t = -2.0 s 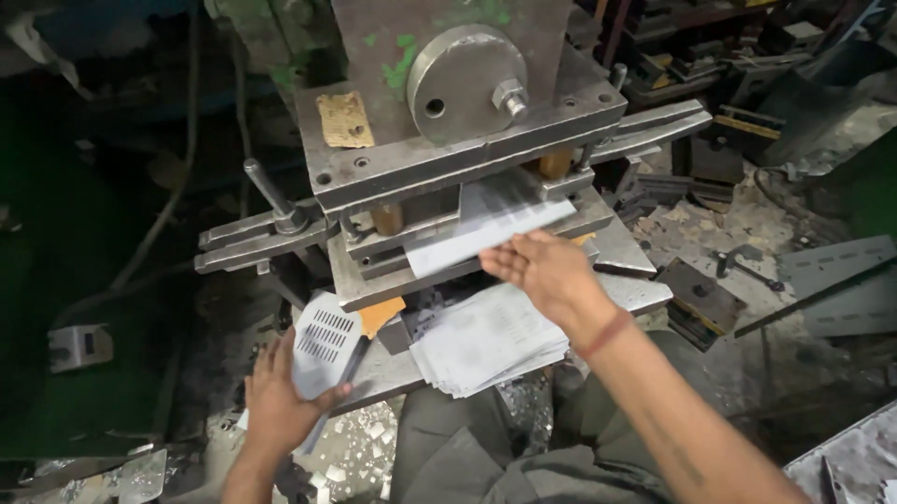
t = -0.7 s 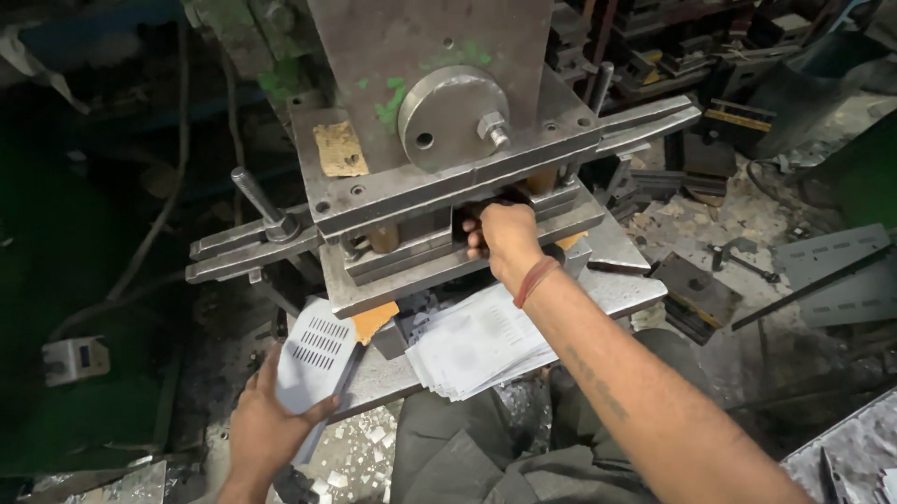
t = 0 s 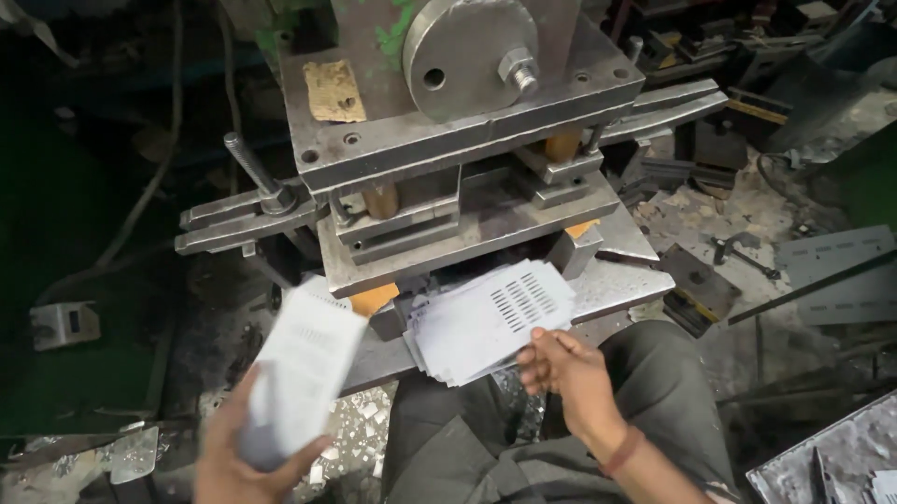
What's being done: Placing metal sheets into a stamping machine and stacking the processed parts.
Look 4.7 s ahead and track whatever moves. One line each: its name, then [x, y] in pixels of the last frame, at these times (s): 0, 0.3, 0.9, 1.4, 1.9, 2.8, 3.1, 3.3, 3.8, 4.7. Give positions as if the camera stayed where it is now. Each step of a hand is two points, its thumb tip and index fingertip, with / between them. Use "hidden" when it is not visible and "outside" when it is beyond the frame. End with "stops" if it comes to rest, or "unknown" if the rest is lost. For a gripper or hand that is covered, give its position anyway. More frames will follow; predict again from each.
slotted metal sheet: [299, 371] [465, 356] [495, 180] [491, 169] [488, 177] [503, 312] [478, 319] stops
slotted metal sheet: hidden [303, 345] [303, 345] [303, 345] [303, 345] [291, 357] [348, 373] [446, 351] [486, 189] [491, 176]
left hand: [329, 453]/[266, 376] [466, 436]/[423, 330] [333, 374]/[281, 319] [333, 371]/[281, 320] [337, 380]/[264, 315] [309, 405]/[248, 334] [377, 452]/[324, 361] [463, 435]/[407, 331] [332, 380]/[274, 325] [334, 373]/[278, 327]
right hand: [539, 338]/[526, 344] [483, 409]/[477, 403] [498, 200]/[495, 195] [497, 191]/[482, 185] [488, 193]/[474, 194] [552, 335]/[541, 342] [490, 394]/[486, 391] [478, 381]/[462, 383] [503, 203]/[499, 206] [496, 194]/[477, 192]

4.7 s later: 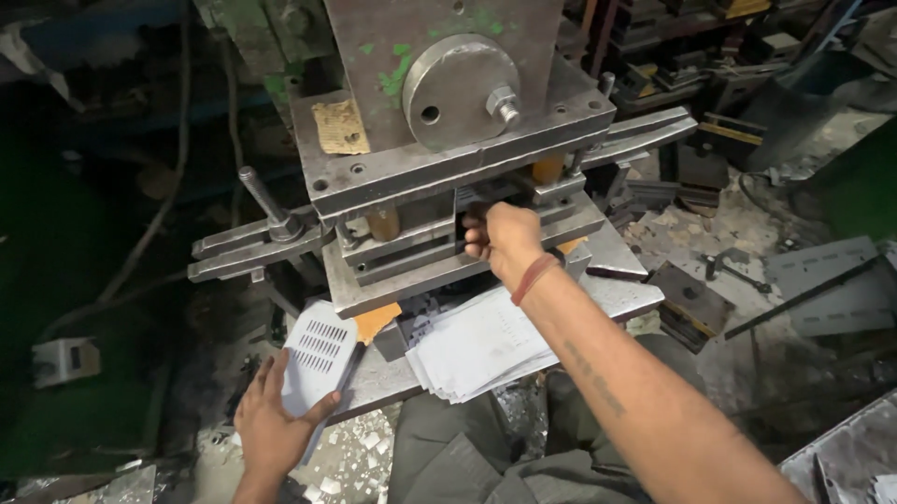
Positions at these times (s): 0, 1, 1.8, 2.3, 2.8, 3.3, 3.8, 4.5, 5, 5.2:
slotted metal sheet: [488, 203] [482, 208] [471, 341] stops
slotted metal sheet: [311, 364] [303, 375] [279, 390] [225, 420] [505, 279] [484, 217] [492, 201] [488, 202] stops
left hand: [339, 400]/[284, 355] [304, 412]/[256, 346] [275, 423]/[186, 401] [159, 483]/[153, 483] [348, 395]/[334, 364] [333, 384]/[277, 354] [335, 382]/[279, 354] [338, 387]/[273, 351] [332, 415]/[254, 346] [329, 414]/[261, 342]
right hand: [492, 220]/[474, 219] [495, 216]/[481, 210] [531, 364]/[529, 388] [468, 451]/[451, 431] [528, 295]/[525, 299] [503, 232]/[497, 237] [495, 216]/[483, 213] [493, 219]/[478, 215] [495, 219]/[479, 211] [495, 206]/[483, 210]

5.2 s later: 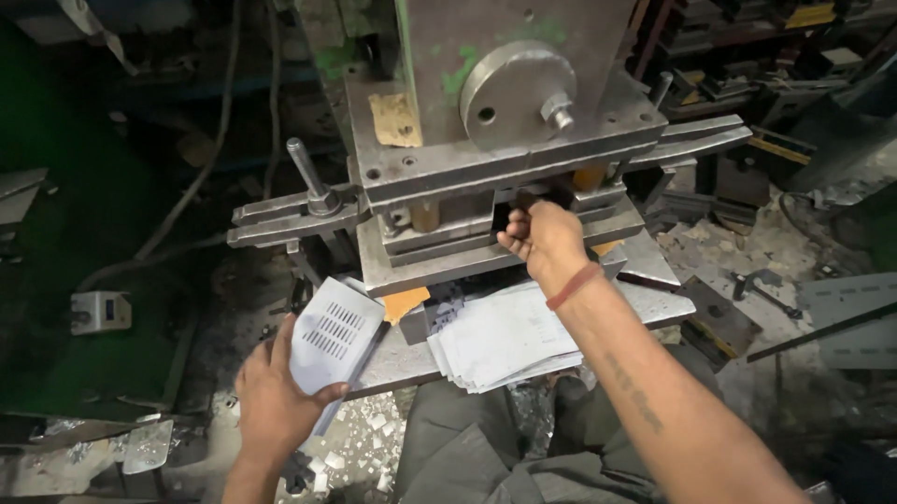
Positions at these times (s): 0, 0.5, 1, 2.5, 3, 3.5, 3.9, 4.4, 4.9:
slotted metal sheet: [521, 204] [516, 338] hidden [503, 333] [503, 333] [503, 333] hidden hidden hidden
slotted metal sheet: [329, 347] [295, 398] [522, 314] [521, 198] [516, 204] [525, 199] [519, 321] [506, 330] [506, 330]
slotted metal sheet: hidden [321, 348] [321, 348] [321, 348] [321, 348] [321, 348] [321, 348] [317, 362] [468, 347]
left hand: [348, 395]/[290, 318] [249, 417]/[235, 383] [397, 370]/[380, 322] [360, 373]/[315, 328] [369, 378]/[317, 324] [368, 377]/[315, 326] [366, 381]/[315, 328] [347, 434]/[313, 359] [465, 435]/[406, 330]
right hand: [532, 206]/[519, 209] [563, 356]/[552, 364] [559, 333]/[544, 333] [524, 214]/[511, 214] [525, 218]/[510, 212] [529, 208]/[518, 210] [570, 343]/[559, 350] [538, 366]/[527, 377] [512, 370]/[498, 355]

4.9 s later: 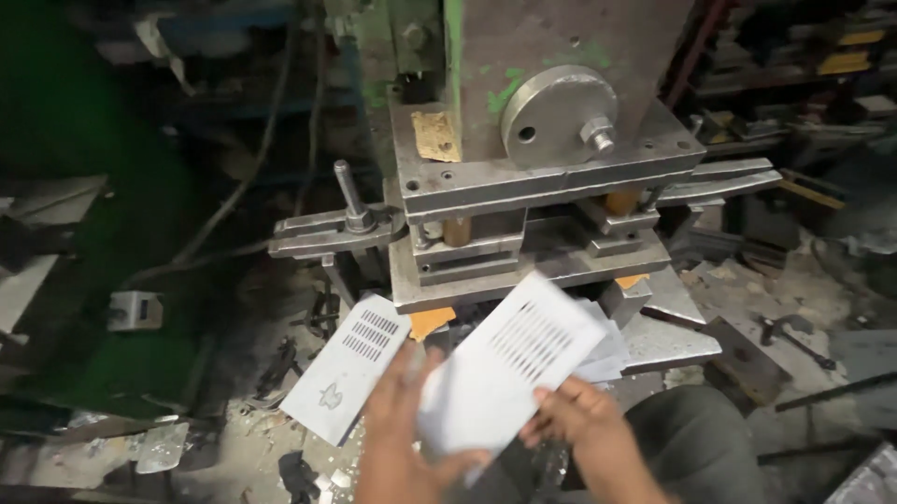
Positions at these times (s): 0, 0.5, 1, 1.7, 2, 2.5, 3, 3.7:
slotted metal sheet: [505, 371] [565, 235] [562, 233] [561, 232] [560, 237] [555, 347] [601, 352] [601, 352]
slotted metal sheet: [345, 370] [345, 370] [345, 370] [345, 370] [371, 355] [339, 394] [545, 373] [580, 235]
left hand: [492, 461]/[441, 351] [396, 397]/[351, 341] [395, 394]/[351, 341] [391, 410]/[340, 335] [371, 411]/[328, 334] [343, 473]/[293, 401] [532, 471]/[494, 367] [390, 399]/[348, 342]
right hand: [542, 400]/[527, 384] [575, 248]/[562, 252] [572, 248]/[556, 242] [563, 250]/[544, 241] [571, 252]/[553, 239] [603, 378]/[590, 388] [545, 431]/[535, 434] [563, 255]/[550, 250]

